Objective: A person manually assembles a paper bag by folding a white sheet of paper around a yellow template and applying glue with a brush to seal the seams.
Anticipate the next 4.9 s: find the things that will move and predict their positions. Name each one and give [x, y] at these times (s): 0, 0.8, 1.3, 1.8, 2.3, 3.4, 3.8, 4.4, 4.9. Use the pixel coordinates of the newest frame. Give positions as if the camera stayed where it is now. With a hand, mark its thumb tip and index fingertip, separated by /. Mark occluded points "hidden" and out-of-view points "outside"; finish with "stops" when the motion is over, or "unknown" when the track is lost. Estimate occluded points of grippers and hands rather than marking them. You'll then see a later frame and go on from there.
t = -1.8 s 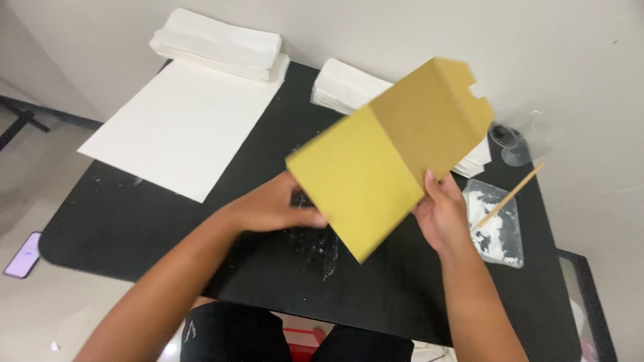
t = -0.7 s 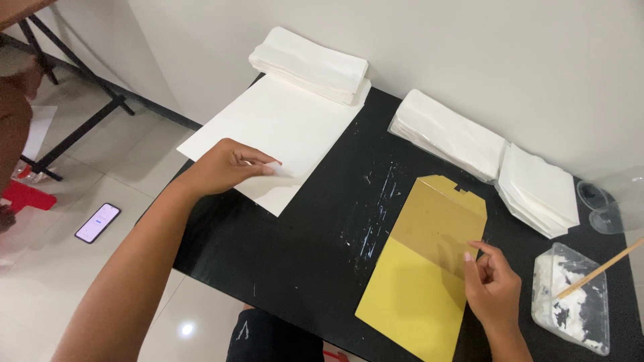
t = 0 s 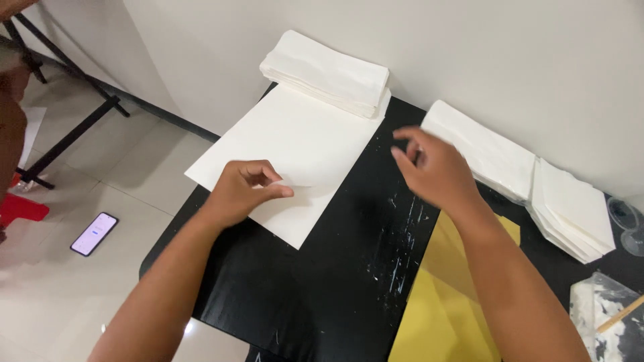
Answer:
yellow cardboard template: [453, 290] [453, 290] [453, 290] [453, 290] [453, 290] [453, 290] [450, 290] [441, 290] [353, 250]
white paper sheet: [292, 156] [282, 151] [272, 151] [386, 233] [458, 322] [553, 244] [627, 252] outside [498, 246]
left hand: [294, 197]/[286, 188] [292, 190]/[294, 193] [267, 183]/[273, 188] [253, 223]/[263, 244] [380, 221]/[368, 228] [440, 185]/[439, 172] [464, 224]/[469, 180] [471, 210]/[469, 210] [381, 153]/[376, 158]
right hand: [396, 157]/[396, 138] [365, 110]/[350, 111] [336, 162]/[328, 139] [495, 226]/[510, 223] [586, 271]/[586, 252] [613, 294]/[619, 284] outside outside [568, 292]/[573, 271]

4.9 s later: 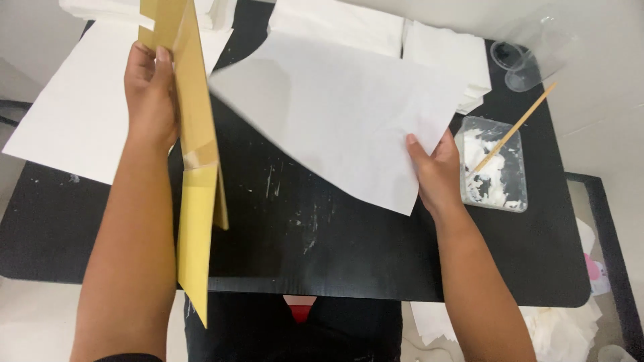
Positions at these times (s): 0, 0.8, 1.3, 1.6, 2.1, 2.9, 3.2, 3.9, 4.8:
yellow cardboard template: [199, 166] [264, 191] [298, 193] [309, 199] [329, 199] [321, 196] stops
white paper sheet: [347, 116] [344, 144] [321, 85] stops
left hand: [164, 47]/[167, 56] [243, 75]/[247, 69] [276, 88]/[275, 91] [293, 98]/[292, 102] [306, 104]/[297, 111] [301, 101]/[296, 109] [302, 100]/[298, 108] [303, 101]/[299, 108] [340, 145]/[338, 117]
right hand: [410, 136]/[422, 116] [375, 148]/[381, 125] [377, 142]/[381, 123] [387, 135]/[384, 123] [383, 137]/[382, 124] stops

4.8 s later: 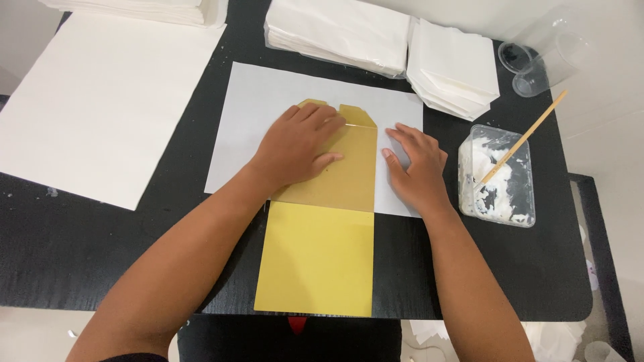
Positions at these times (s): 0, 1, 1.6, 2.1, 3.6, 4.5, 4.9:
white paper sheet: [322, 90] [322, 91] [317, 91] [304, 91] [283, 93] [334, 143] [335, 149]
left hand: [342, 156]/[340, 125] [337, 155]/[335, 124] [336, 154]/[334, 125] [334, 153]/[331, 125] [312, 146]/[325, 126] [329, 175]/[326, 129] [325, 182]/[332, 124]
right hand: [387, 149]/[386, 132] [391, 152]/[406, 131] [413, 156]/[429, 127] [383, 138]/[384, 99] [330, 146]/[331, 124] [352, 241]/[367, 201] [353, 241]/[362, 204]

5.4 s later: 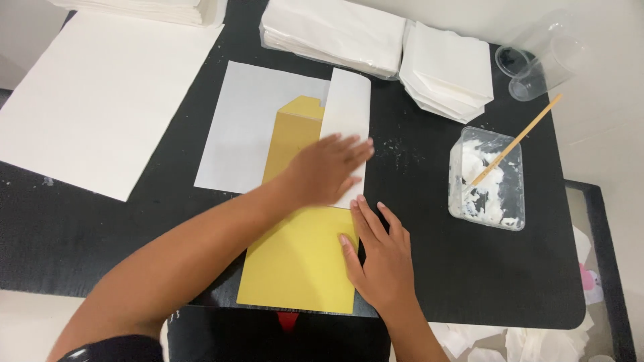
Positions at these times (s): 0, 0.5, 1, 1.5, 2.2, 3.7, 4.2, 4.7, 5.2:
white paper sheet: [337, 121] [333, 169] [335, 120] [336, 107] [329, 139] [260, 128] [269, 131] [293, 158] [324, 161]
left hand: [360, 180]/[371, 151] [378, 133]/[378, 97] [361, 183]/[371, 151] [361, 167]/[370, 132] [321, 205]/[327, 178] [252, 119]/[183, 51] [254, 102]/[259, 114] [309, 113]/[302, 125] [277, 99]/[273, 117]
right hand: [343, 239]/[352, 204] [343, 240]/[353, 203] [343, 239]/[353, 204] [344, 239]/[352, 203] [348, 170]/[347, 161] [323, 125]/[326, 98] stops

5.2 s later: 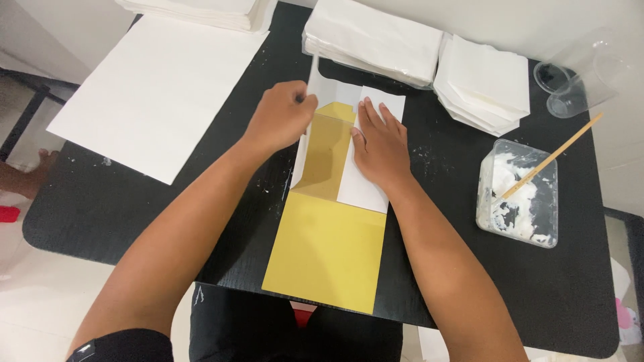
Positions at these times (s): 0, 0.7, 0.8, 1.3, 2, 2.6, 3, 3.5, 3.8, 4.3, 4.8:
yellow cardboard template: [337, 203] [337, 203] [337, 203] [337, 203] [337, 203] [337, 203] [337, 203] [337, 203] [337, 203] [334, 206] [385, 222]
white paper sheet: [352, 161] [346, 167] [346, 167] [351, 143] [350, 139] [365, 132] [370, 131] [349, 140] [349, 140] [350, 146] [392, 159]
left hand: [314, 99]/[308, 116] [350, 131]/[345, 144] [350, 130]/[344, 144] [344, 149]/[343, 153] [345, 157]/[351, 134] [341, 154]/[343, 128] [342, 157]/[341, 142] [330, 151]/[339, 137] [315, 150]/[340, 133] [333, 146]/[341, 140] [387, 192]/[382, 153]
right hand: [354, 128]/[360, 107] [355, 129]/[359, 105] [356, 130]/[360, 106] [363, 130]/[365, 103] [353, 127]/[352, 107] [296, 119]/[311, 101] [291, 97]/[316, 83] [318, 156]/[327, 147] [326, 306]/[351, 260] [353, 321]/[352, 311] [439, 325]/[437, 308]

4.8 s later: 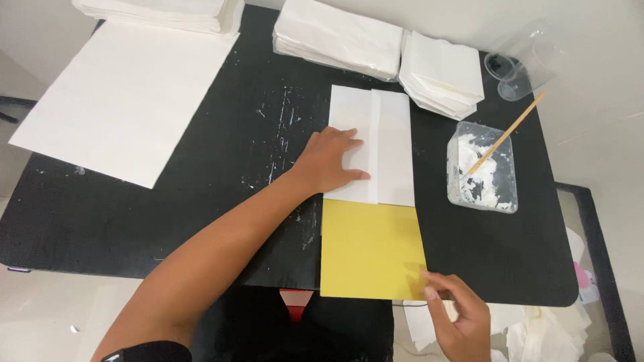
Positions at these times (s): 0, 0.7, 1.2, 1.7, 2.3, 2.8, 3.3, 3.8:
white paper sheet: [370, 146] [373, 141] [373, 141] [372, 140] [382, 149] [373, 145] [331, 138] [326, 142]
left hand: [369, 177]/[360, 142] [380, 187]/[366, 144] [382, 191]/[366, 146] [354, 167]/[357, 115] [344, 113]/[345, 70] [345, 175]/[340, 142] [326, 156]/[320, 114] [379, 216]/[384, 181]
right hand: [428, 291]/[424, 277] [397, 125]/[390, 110] [392, 128]/[381, 117] [384, 140]/[382, 121] [376, 145]/[383, 121] [374, 144]/[383, 123] [374, 144]/[383, 123] [382, 143]/[390, 116]

